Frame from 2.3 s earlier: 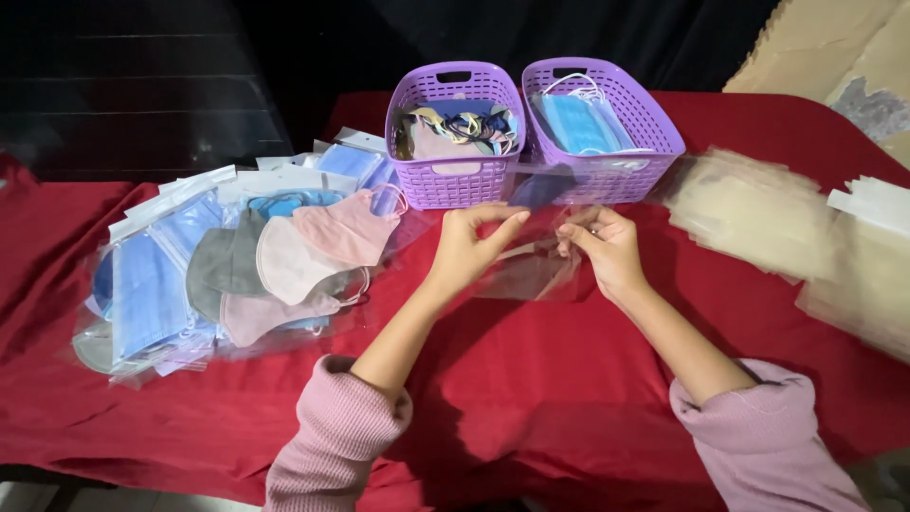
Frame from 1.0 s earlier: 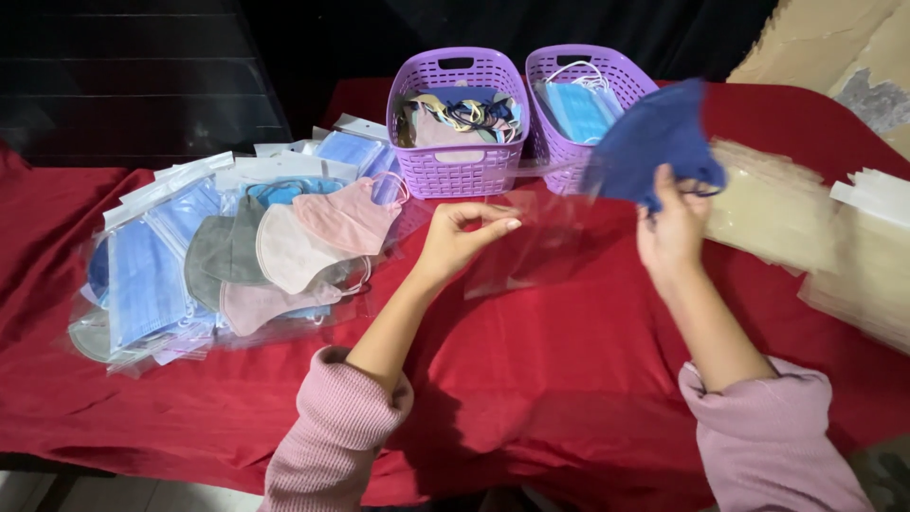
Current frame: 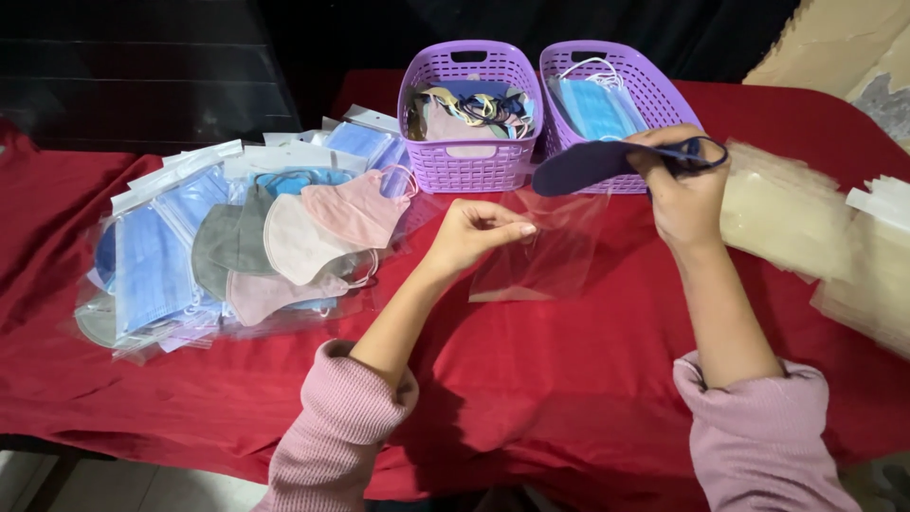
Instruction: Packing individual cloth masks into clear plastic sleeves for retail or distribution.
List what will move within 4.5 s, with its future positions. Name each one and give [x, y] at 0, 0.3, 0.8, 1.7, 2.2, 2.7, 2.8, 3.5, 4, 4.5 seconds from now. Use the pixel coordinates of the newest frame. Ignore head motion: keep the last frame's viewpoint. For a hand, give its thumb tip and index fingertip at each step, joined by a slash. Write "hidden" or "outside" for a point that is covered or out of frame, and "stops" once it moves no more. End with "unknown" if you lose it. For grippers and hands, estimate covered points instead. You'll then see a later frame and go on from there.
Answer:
navy blue cloth mask: [614, 164] [601, 167] [598, 169] [564, 220] [575, 192] [561, 211] [559, 210] [555, 208] [549, 204] [545, 212]
clear plastic sleeve: [537, 245] [533, 247] [537, 246] [548, 233] [553, 199] [549, 210] stops
left hand: [529, 232]/[532, 225] [535, 237]/[536, 228] [535, 238]/[537, 227] [534, 228]/[535, 211] [513, 196]/[482, 162] [514, 200]/[503, 182] [512, 195]/[499, 176] [514, 199]/[500, 166] [518, 199]/[510, 189] [522, 206]/[515, 193]
right hand: [630, 148]/[641, 145] [622, 151]/[639, 144] [631, 151]/[639, 139] [604, 211]/[568, 201] [576, 189]/[592, 170] [561, 212]/[570, 191] [564, 209]/[575, 188] [576, 205]/[588, 188] [578, 208]/[588, 196] [565, 213]/[575, 196]

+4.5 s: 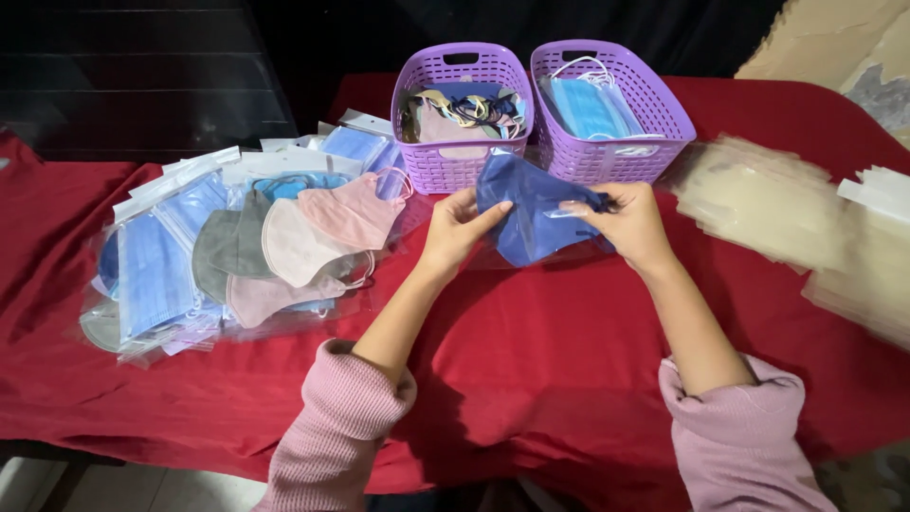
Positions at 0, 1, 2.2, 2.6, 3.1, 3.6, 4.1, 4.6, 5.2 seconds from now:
navy blue cloth mask: [535, 209] [530, 208] [530, 212] [527, 215] [524, 215] [519, 215] [490, 178] [506, 209] [340, 131]
clear plastic sleeve: [537, 210] [536, 209] [537, 213] [533, 215] [533, 214] [528, 216] [512, 186] [520, 209] [343, 110]
left hand: [513, 205]/[507, 192] [512, 203]/[504, 188] [512, 204]/[507, 191] [517, 207]/[507, 198] [515, 201]/[506, 191] [518, 210]/[506, 214] [486, 177]/[475, 181] [473, 165]/[473, 158] [328, 169]/[302, 158]
right hand: [556, 210]/[565, 193] [550, 209]/[558, 197] [564, 209]/[565, 195] [556, 215]/[558, 197] [549, 212]/[556, 196] [545, 214]/[552, 201] [600, 177]/[624, 134] [558, 208]/[565, 196] [680, 150]/[673, 146]

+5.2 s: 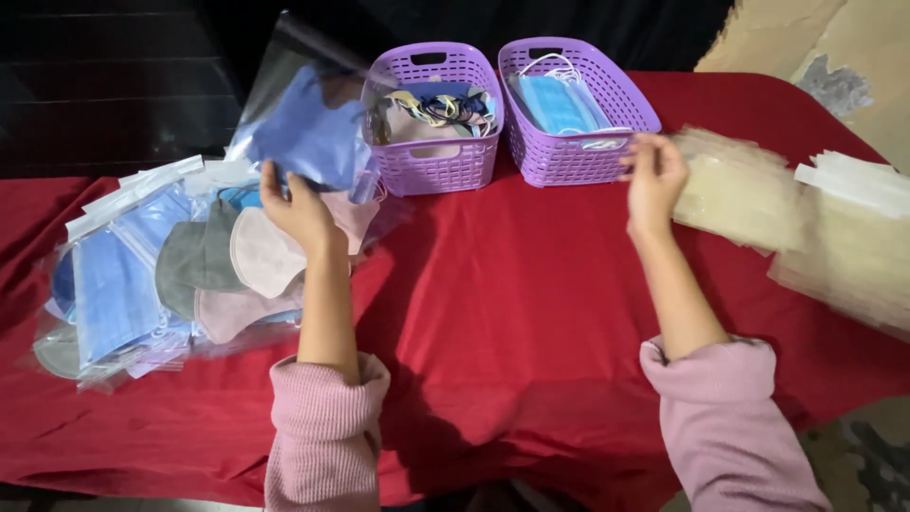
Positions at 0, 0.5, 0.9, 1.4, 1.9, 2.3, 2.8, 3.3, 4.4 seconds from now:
navy blue cloth mask: [309, 135] [288, 160] [303, 162] stops
clear plastic sleeve: [310, 114] [296, 153] stops
navy blue cloth mask: [434, 90] [434, 90] [434, 90] [434, 90] [434, 90] [434, 90] [434, 90] [434, 90] [451, 124]
clear plastic sleeve: hidden hidden [685, 167] [609, 74] [480, 203] [492, 155] [502, 168] [507, 168] [531, 150]
left hand: [298, 174]/[271, 164] [318, 194]/[277, 170] [314, 175]/[272, 158] [447, 180]/[447, 169] [458, 181]/[461, 169] [449, 165]/[436, 138] [447, 136]/[433, 148] [440, 138]/[457, 133] [440, 101]/[443, 96]
right hand: [642, 142]/[635, 138] [682, 193]/[706, 187] [695, 179]/[707, 192] [609, 145]/[612, 166] [528, 192]/[534, 161] [542, 185]/[554, 161] [554, 177]/[566, 159] [552, 180]/[562, 163] [555, 178]/[558, 168]

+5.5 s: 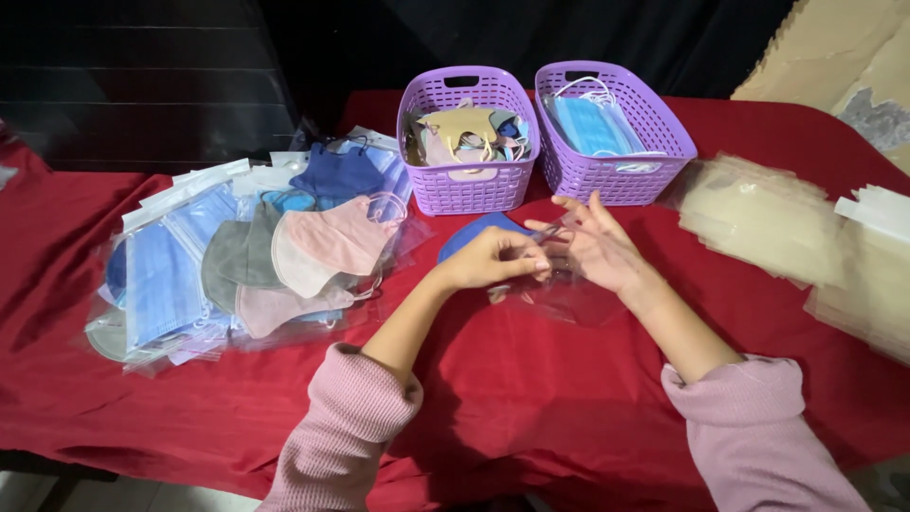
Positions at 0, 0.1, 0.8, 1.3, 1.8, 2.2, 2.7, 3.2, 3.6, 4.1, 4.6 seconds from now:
navy blue cloth mask: [476, 232] [476, 232] [568, 201] [582, 197] [668, 147] [643, 212] [601, 255] [570, 238] [564, 223] stops
clear plastic sleeve: [569, 270] [558, 278] [559, 245] [547, 208] [522, 206] [508, 204] [509, 216] [509, 221] [512, 221] [518, 220] [522, 226]
left hand: [548, 272]/[552, 271] [551, 276]/[555, 276] [535, 231]/[536, 226] [515, 213]/[508, 201] [499, 211]/[494, 198] [478, 190]/[478, 191] [490, 199]/[491, 197] [501, 211]/[502, 211] [517, 224]/[513, 227] [518, 226]/[519, 219] [534, 242]/[542, 239]
right hand: [589, 188]/[542, 193] [575, 203]/[536, 208] [586, 198]/[604, 171] [598, 198]/[621, 166] [675, 157]/[691, 153] [635, 197]/[629, 195] [600, 230]/[585, 232] [587, 220]/[580, 216] [587, 208]/[582, 205] [588, 206]/[586, 205] [569, 219]/[572, 206]

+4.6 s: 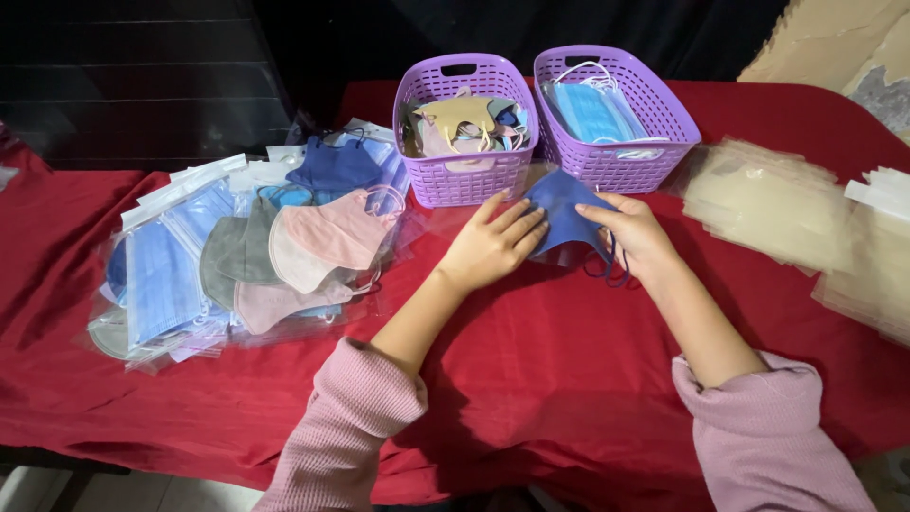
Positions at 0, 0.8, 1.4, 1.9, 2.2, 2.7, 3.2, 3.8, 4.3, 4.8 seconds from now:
navy blue cloth mask: [564, 210] [561, 223] [553, 217] [540, 231] [538, 222] [535, 229] [401, 155] [334, 200] [337, 207] [337, 207]
clear plastic sleeve: [523, 216] [524, 220] [536, 215] [537, 237] [538, 224] [536, 232] [412, 161] [351, 203] stops
clear plastic sleeve: hidden hidden hidden hidden hidden hidden hidden [729, 180] [720, 132] [521, 218]
left hand: [536, 232]/[543, 230] [502, 206]/[483, 183] [516, 216]/[510, 197] [531, 228]/[523, 209] [525, 220]/[514, 206] [524, 223]/[522, 216] [380, 154]/[352, 132] [374, 166]/[354, 138] [449, 176]/[437, 156] [509, 201]/[512, 195]
right hand: [571, 209]/[574, 195] [575, 207]/[583, 187] [567, 212]/[573, 190] [555, 223]/[559, 205] [557, 222]/[561, 206] [548, 232]/[550, 219] [632, 164]/[629, 167] [719, 203]/[725, 213] [725, 161]/[720, 160] [520, 263]/[525, 252]

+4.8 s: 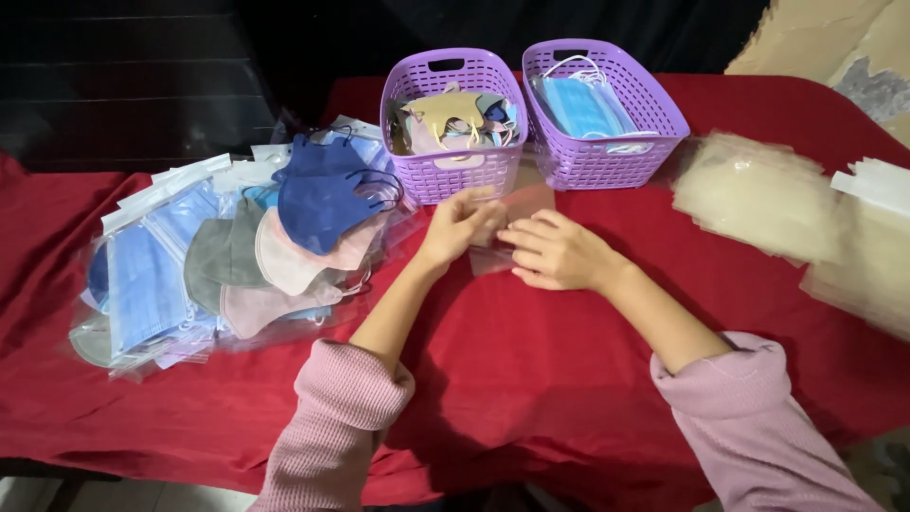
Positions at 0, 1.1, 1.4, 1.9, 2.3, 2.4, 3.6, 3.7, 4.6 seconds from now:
tan cloth mask: [446, 110] [452, 107] [450, 110] [497, 81] [513, 138] [513, 142] [590, 168] [612, 156] [624, 231]
clear plastic sleeve: [512, 216] [529, 199] [525, 203] [545, 175] [577, 178] [577, 177] [544, 208] [515, 213] [506, 203]
left hand: [499, 199]/[502, 193] [464, 145]/[471, 136] [464, 152]/[449, 147] [469, 102]/[465, 75] [519, 200]/[510, 167] [513, 199]/[512, 170] [519, 209]/[524, 204] [511, 201]/[513, 197] [484, 190]/[488, 195]
right hand: [512, 262]/[517, 251] [570, 193]/[574, 184] [563, 195]/[566, 185] [576, 187]/[578, 179] [617, 171]/[629, 155] [621, 170]/[633, 154] [618, 160]/[613, 153] [638, 153]/[633, 143] [606, 189]/[595, 201]

